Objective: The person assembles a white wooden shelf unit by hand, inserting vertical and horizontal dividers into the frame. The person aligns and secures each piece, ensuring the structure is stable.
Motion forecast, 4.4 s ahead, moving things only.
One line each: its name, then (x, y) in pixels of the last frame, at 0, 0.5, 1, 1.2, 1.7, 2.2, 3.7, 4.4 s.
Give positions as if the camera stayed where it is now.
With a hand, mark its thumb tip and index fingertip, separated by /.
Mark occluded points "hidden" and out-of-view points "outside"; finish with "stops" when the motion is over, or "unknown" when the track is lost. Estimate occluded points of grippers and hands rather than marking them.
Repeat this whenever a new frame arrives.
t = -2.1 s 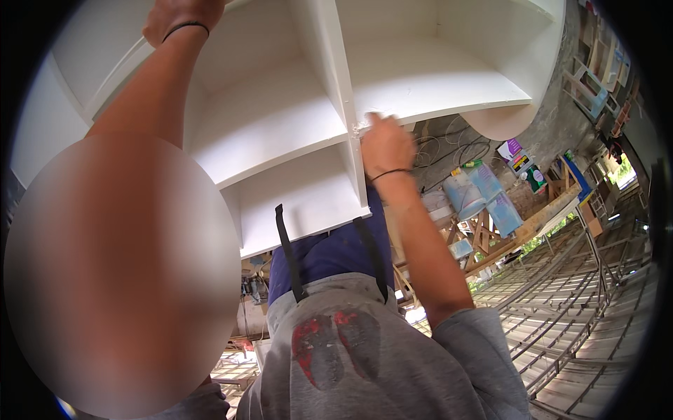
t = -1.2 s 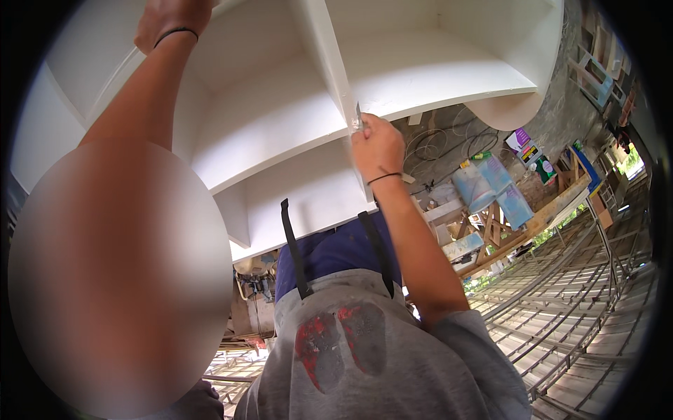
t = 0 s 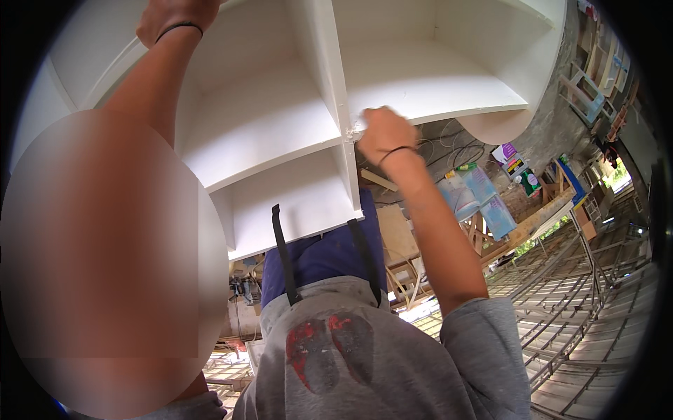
flat metal blade: (363, 122) (385, 110) (438, 107) (357, 123) (379, 116) (369, 110) (460, 64) (463, 69)
left hand: outside outside outside outside outside outside (340, 134)/(334, 122) (206, 21)/(186, 28)
right hand: (372, 128)/(371, 122) (392, 119)/(390, 115) (442, 116)/(438, 111) (367, 130)/(359, 120) (391, 122)/(385, 115) (381, 121)/(373, 115) (459, 69)/(461, 62) (462, 73)/(463, 68)

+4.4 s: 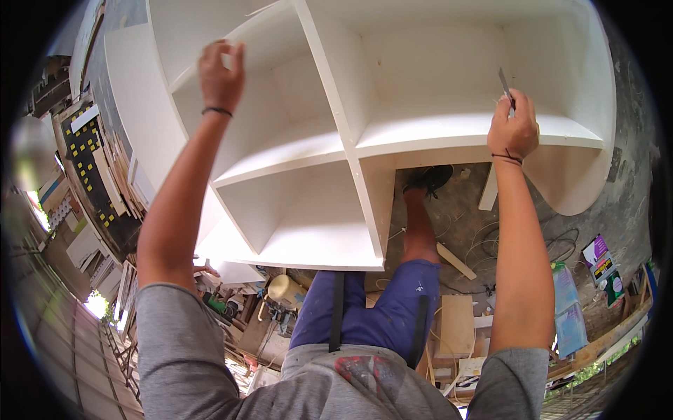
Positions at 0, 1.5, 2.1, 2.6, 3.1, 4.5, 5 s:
flat metal blade: (507, 91) (479, 141) (421, 150) (395, 145) (381, 155) (388, 149) (397, 150)
left hand: (241, 44)/(232, 48) (226, 26)/(224, 38) (228, 27)/(225, 34) (232, 26)/(230, 31) (232, 28)/(230, 32) (227, 27)/(225, 39) (231, 27)/(228, 31)
right hand: (505, 96)/(508, 90) (476, 152)/(481, 134) (411, 169)/(420, 150) (388, 164)/(399, 145) (377, 167)/(386, 156) (384, 158)/(392, 152) (387, 163)/(392, 155)

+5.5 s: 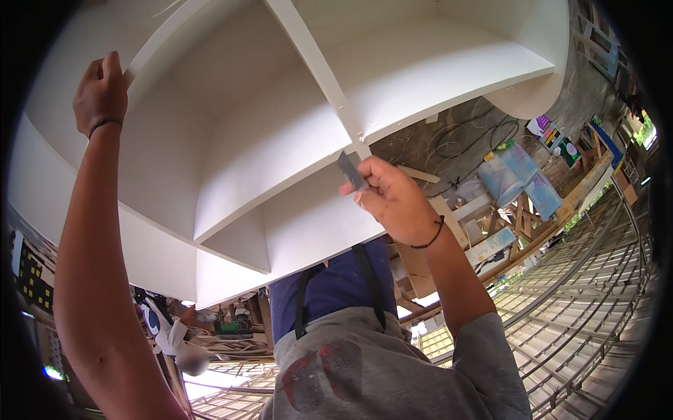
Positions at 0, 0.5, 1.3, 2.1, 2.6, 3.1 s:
flat metal blade: (353, 174) (382, 136) (387, 141) (380, 152) (376, 157) (392, 135)
left hand: (113, 55)/(109, 63) (106, 64)/(107, 65) (100, 65)/(100, 69) stops
right hand: (357, 194)/(352, 183) (384, 150)/(384, 141) (399, 149)/(393, 143) (379, 151)/(381, 154) (376, 153)/(380, 155) (393, 139)/(393, 138)

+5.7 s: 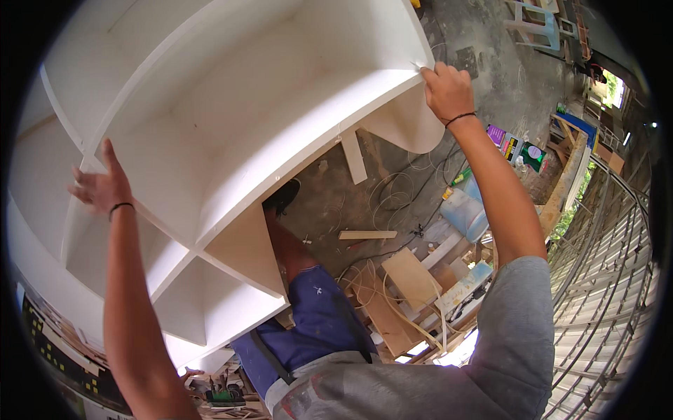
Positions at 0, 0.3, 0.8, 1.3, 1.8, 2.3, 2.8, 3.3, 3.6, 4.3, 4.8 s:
flat metal blade: (420, 68) (417, 80) (434, 70) (423, 71) (423, 71) (367, 98) (376, 97) (421, 69) (421, 66) (421, 69) (415, 70)
left hand: (110, 140)/(77, 165) (121, 164)/(110, 180) stops
right hand: (430, 84)/(423, 76) (420, 87)/(413, 79) (439, 79)/(436, 70) (434, 80)/(427, 71) (432, 85)/(425, 72) (383, 101)/(371, 91) (391, 105)/(380, 97) (430, 73)/(422, 69) (432, 71)/(424, 68) (432, 76)/(425, 69) (421, 78)/(414, 73)

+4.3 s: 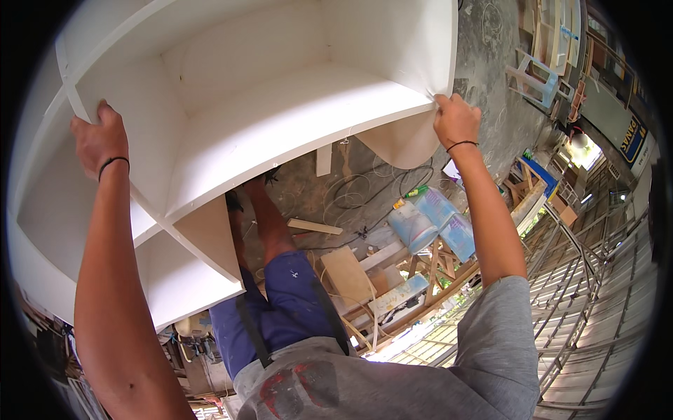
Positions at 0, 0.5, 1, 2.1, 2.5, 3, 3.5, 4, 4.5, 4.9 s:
flat metal blade: (433, 98) (429, 97) (363, 119) (434, 95) (432, 98) (424, 101) (331, 125) (417, 97) (388, 107) (217, 171)
left hand: (105, 101)/(87, 119) (105, 102)/(86, 118) (104, 107)/(87, 123) (104, 105)/(85, 121) (103, 106)/(84, 122) (105, 106)/(87, 123) (105, 106)/(88, 122) (108, 103)/(89, 118) (105, 102)/(90, 115) (104, 88)/(88, 98)
right hand: (441, 108)/(437, 98) (432, 106)/(426, 99) (386, 117)/(378, 110) (436, 109)/(432, 96) (439, 111)/(435, 100) (429, 111)/(421, 102) (336, 134)/(329, 126) (418, 112)/(416, 96) (380, 125)/(383, 104) (229, 184)/(224, 167)

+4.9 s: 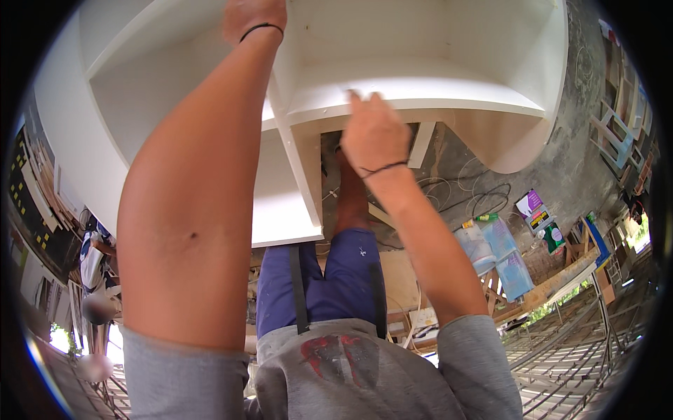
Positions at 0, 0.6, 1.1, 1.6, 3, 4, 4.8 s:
flat metal blade: (353, 96) (350, 88) (366, 103) (382, 117) (472, 187) (527, 95) (520, 104)
left hand: outside (318, 234)/(323, 213) (243, 154)/(222, 130) (259, 122)/(249, 117) (440, 96)/(434, 94) (333, 37)/(320, 25) outside
right hand: (363, 112)/(361, 96) (349, 104)/(353, 89) (436, 98)/(438, 90) (374, 129)/(376, 107) (467, 190)/(470, 179) (532, 107)/(530, 94) (523, 118)/(518, 106)

